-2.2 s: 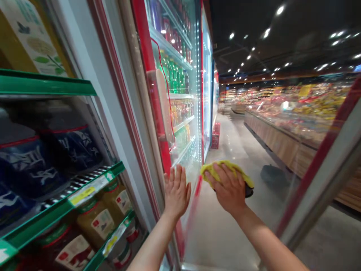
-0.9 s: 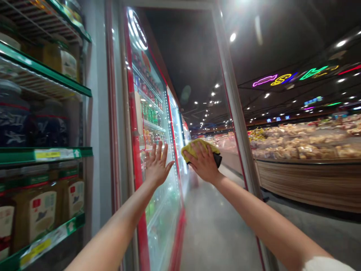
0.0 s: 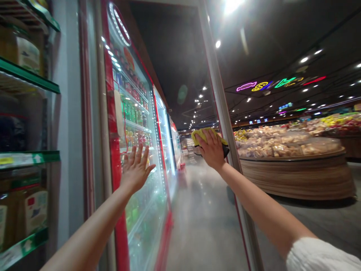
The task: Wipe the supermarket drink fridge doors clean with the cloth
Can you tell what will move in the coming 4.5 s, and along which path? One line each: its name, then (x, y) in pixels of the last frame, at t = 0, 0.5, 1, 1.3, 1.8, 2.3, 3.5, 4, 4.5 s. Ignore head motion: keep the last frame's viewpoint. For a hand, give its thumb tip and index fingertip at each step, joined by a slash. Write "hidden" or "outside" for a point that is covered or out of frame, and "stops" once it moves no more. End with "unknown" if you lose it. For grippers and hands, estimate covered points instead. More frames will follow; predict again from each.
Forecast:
yellow and dark grey cleaning cloth: (210, 142) (218, 144) (218, 150) (221, 146) (223, 153) (237, 143) (245, 172) (221, 139) (221, 155)
left hand: (153, 162)/(147, 146) (154, 163)/(147, 147) (162, 168)/(157, 150) (183, 169)/(183, 151) (191, 172)/(193, 154) (199, 173)/(199, 154) (207, 176)/(210, 159) (200, 179)/(202, 161) (189, 179)/(190, 160)
right hand: (197, 149)/(195, 138) (207, 147)/(205, 135) (211, 150)/(206, 139) (213, 146)/(208, 131) (223, 153)/(213, 142) (234, 147)/(227, 137) (247, 176)/(235, 170) (214, 148)/(209, 135) (213, 160)/(208, 148)

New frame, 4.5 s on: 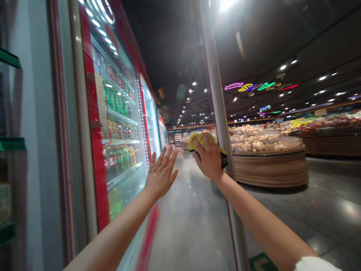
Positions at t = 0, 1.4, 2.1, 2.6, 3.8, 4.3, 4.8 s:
yellow and dark grey cleaning cloth: (207, 148) (193, 160) (166, 177) (157, 184) (136, 179) (124, 172) (121, 207)
left hand: (177, 170)/(178, 151) (152, 190)/(153, 171) (138, 200)/(134, 180) (130, 208)/(126, 186) (107, 231)/(98, 206) (100, 235)/(90, 210) (92, 252)/(80, 225)
right hand: (200, 153)/(196, 141) (180, 163)/(176, 151) (152, 185)/(142, 179) (142, 194)/(132, 188) (117, 194)/(102, 193) (105, 186)/(93, 183) (98, 227)/(86, 226)

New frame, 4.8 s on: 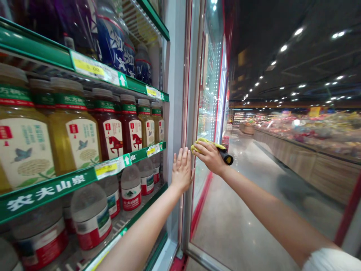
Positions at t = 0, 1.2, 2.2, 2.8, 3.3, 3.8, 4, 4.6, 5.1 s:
yellow and dark grey cleaning cloth: (210, 150) (204, 153) (213, 158) (235, 153) (248, 158) (270, 169) (286, 151) (290, 151) (295, 157)
left hand: (193, 168)/(190, 150) (193, 179)/(189, 162) (194, 174)/(190, 157) (204, 171)/(201, 154) (218, 172)/(217, 155) (228, 175)/(230, 159) (240, 172)/(242, 155) (243, 169)/(247, 151) (257, 171)/(263, 153)
right hand: (197, 155)/(191, 152) (192, 162)/(183, 158) (200, 165)/(194, 160) (221, 155)/(213, 147) (234, 158)/(227, 150) (255, 167)/(246, 157) (270, 151)/(261, 140) (271, 150)/(265, 139) (278, 154)/(270, 145)

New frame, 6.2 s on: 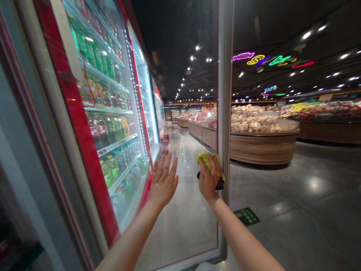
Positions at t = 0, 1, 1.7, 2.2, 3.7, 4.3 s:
yellow and dark grey cleaning cloth: (210, 168) (229, 169) (229, 164) (221, 175) (203, 193) (187, 196)
left hand: (176, 174)/(177, 158) (176, 175)/(178, 160) (181, 181)/(182, 166) (180, 190)/(180, 173) (164, 207)/(162, 188) (155, 211)/(152, 192)
right hand: (204, 166)/(198, 158) (223, 168)/(217, 161) (224, 165)/(218, 160) (216, 176)/(210, 168) (195, 193)/(185, 189) (178, 199)/(168, 196)

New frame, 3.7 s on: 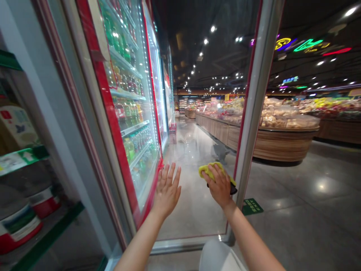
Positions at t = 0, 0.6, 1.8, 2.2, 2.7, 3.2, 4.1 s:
yellow and dark grey cleaning cloth: (218, 176) (202, 177) (174, 174) (180, 168) (177, 185) (155, 185) (159, 191)
left hand: (181, 184)/(181, 167) (172, 188)/(172, 170) (155, 196)/(153, 178) (146, 203)/(145, 184) (143, 209)/(142, 189) (138, 218)/(138, 196) (129, 229)/(130, 205)
right hand: (210, 176)/(201, 171) (194, 179)/(185, 176) (166, 177)/(155, 172) (171, 169)/(162, 163) (165, 189)/(155, 187) (144, 193)/(132, 188) (146, 199)/(135, 197)

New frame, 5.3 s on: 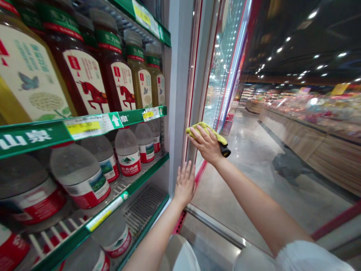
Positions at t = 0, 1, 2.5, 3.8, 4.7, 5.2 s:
yellow and dark grey cleaning cloth: (208, 137) (214, 160) (244, 190) (280, 195) (319, 192) (306, 186)
left hand: (191, 182)/(195, 164) (188, 192)/(188, 174) (214, 184)/(221, 171) (241, 190)/(256, 179) (250, 190)/(268, 181) (249, 184)/(262, 173)
right hand: (195, 142)/(186, 136) (201, 164)/(194, 157) (231, 190)/(224, 184) (270, 193)/(260, 184) (300, 188)/(301, 177) (297, 184)/(293, 174)

